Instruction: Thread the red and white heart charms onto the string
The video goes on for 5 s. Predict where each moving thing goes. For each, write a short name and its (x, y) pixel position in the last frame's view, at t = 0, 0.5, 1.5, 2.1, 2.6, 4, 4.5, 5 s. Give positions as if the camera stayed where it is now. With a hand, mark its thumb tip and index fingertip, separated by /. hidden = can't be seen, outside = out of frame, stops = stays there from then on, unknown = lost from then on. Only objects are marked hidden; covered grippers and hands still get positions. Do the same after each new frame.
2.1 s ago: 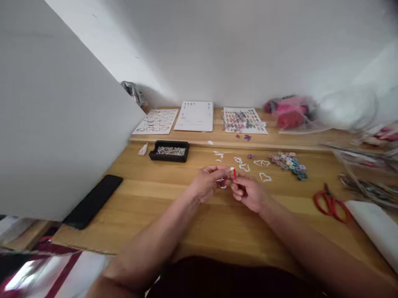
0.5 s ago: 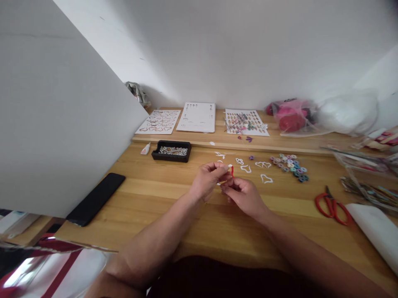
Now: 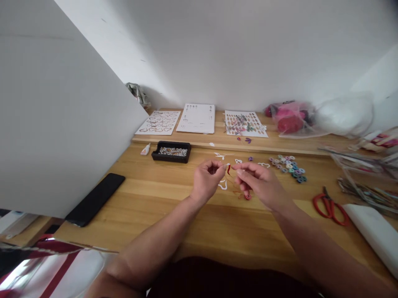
right hand: (237, 170)/(234, 169) (230, 166)/(231, 173) (231, 169)/(231, 173) (232, 170)/(233, 174) (231, 170)/(230, 172) (233, 168)/(235, 175) (232, 170)/(235, 174) (228, 180)/(227, 179)

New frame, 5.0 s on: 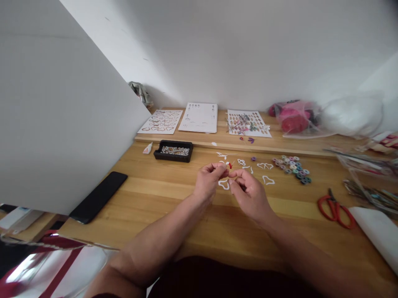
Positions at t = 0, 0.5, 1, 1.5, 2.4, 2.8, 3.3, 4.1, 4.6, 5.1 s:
red and white heart charm: (229, 166) (230, 167) (232, 171) (238, 171) (231, 163) (234, 167) (237, 168) (237, 169) (230, 163) (237, 170)
left hand: (228, 165)/(226, 169) (229, 165)/(226, 170) (234, 170)/(230, 173) (237, 170)/(233, 174) (229, 162)/(225, 167) (232, 165)/(229, 170) (235, 166)/(230, 171) (235, 167)/(231, 172) (229, 162)/(225, 168) (235, 167)/(231, 171)
right hand: (230, 180)/(229, 179) (232, 182)/(227, 181) (235, 168)/(232, 171) (243, 159)/(243, 163) (227, 177)/(229, 183) (241, 164)/(241, 168) (237, 159)/(238, 163) (246, 155)/(247, 160) (226, 177)/(229, 182) (246, 153)/(247, 157)

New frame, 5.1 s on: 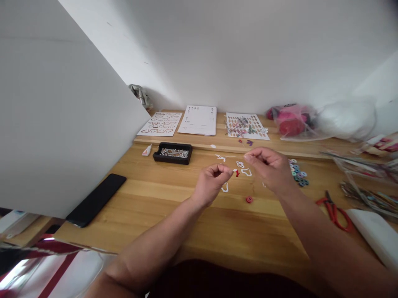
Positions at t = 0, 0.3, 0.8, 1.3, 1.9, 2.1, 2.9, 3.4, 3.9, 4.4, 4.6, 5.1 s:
right hand: (245, 155)/(245, 160) (234, 167)/(236, 172) (237, 175)/(236, 179) (232, 168)/(234, 172) (248, 154)/(248, 160) (243, 155)/(243, 159) (238, 170)/(238, 175) (229, 174)/(233, 180) (243, 160)/(246, 166) (228, 175)/(232, 181) (228, 187)/(230, 193) (239, 160)/(240, 163)

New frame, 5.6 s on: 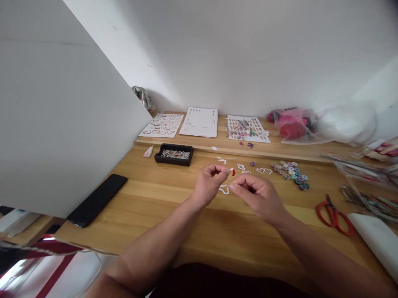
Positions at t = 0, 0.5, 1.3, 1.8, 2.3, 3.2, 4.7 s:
right hand: (232, 185)/(236, 193) (235, 166)/(238, 169) (239, 161)/(242, 165) (228, 178)/(233, 182) (242, 161)/(245, 166) (229, 186)/(233, 193) (225, 185)/(229, 190)

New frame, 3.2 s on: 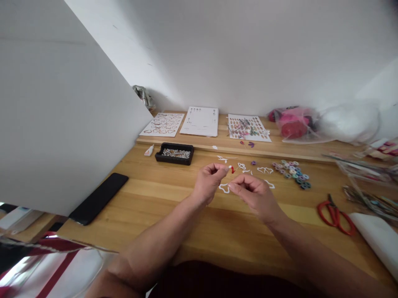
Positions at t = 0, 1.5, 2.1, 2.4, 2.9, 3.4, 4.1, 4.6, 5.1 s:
red and white heart charm: (231, 169) (231, 168) (238, 176) (234, 171) (236, 174) (238, 175) (237, 175) (235, 171) (236, 175)
left hand: (231, 166)/(226, 171) (230, 167)/(226, 171) (238, 173)/(232, 177) (234, 169)/(228, 174) (235, 171)/(230, 175) (238, 172)/(231, 177) (235, 173)/(231, 177) (234, 169)/(229, 174) (236, 173)/(231, 177)
right hand: (229, 185)/(233, 191) (225, 184)/(230, 189) (240, 160)/(241, 164) (232, 174)/(236, 178) (244, 168)/(247, 175) (236, 165)/(240, 168) (241, 169)/(244, 176) (234, 177)/(238, 179) (244, 164)/(246, 170)

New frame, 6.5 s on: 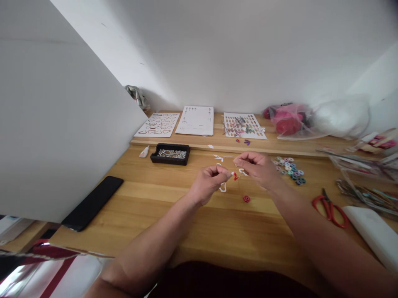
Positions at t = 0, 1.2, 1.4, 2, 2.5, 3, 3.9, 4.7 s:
red and white heart charm: (234, 175) (235, 176) (233, 174) (226, 168) (233, 174) stops
left hand: (234, 174)/(228, 176) (235, 174)/(229, 177) (233, 173)/(228, 176) (226, 166)/(222, 170) (232, 171)/(227, 176) stops
right hand: (234, 160)/(235, 164) (235, 159)/(236, 162) (232, 165)/(235, 169) (224, 184)/(229, 191) (237, 160)/(239, 165) (234, 161)/(236, 166) (238, 160)/(240, 167) (232, 166)/(234, 169)

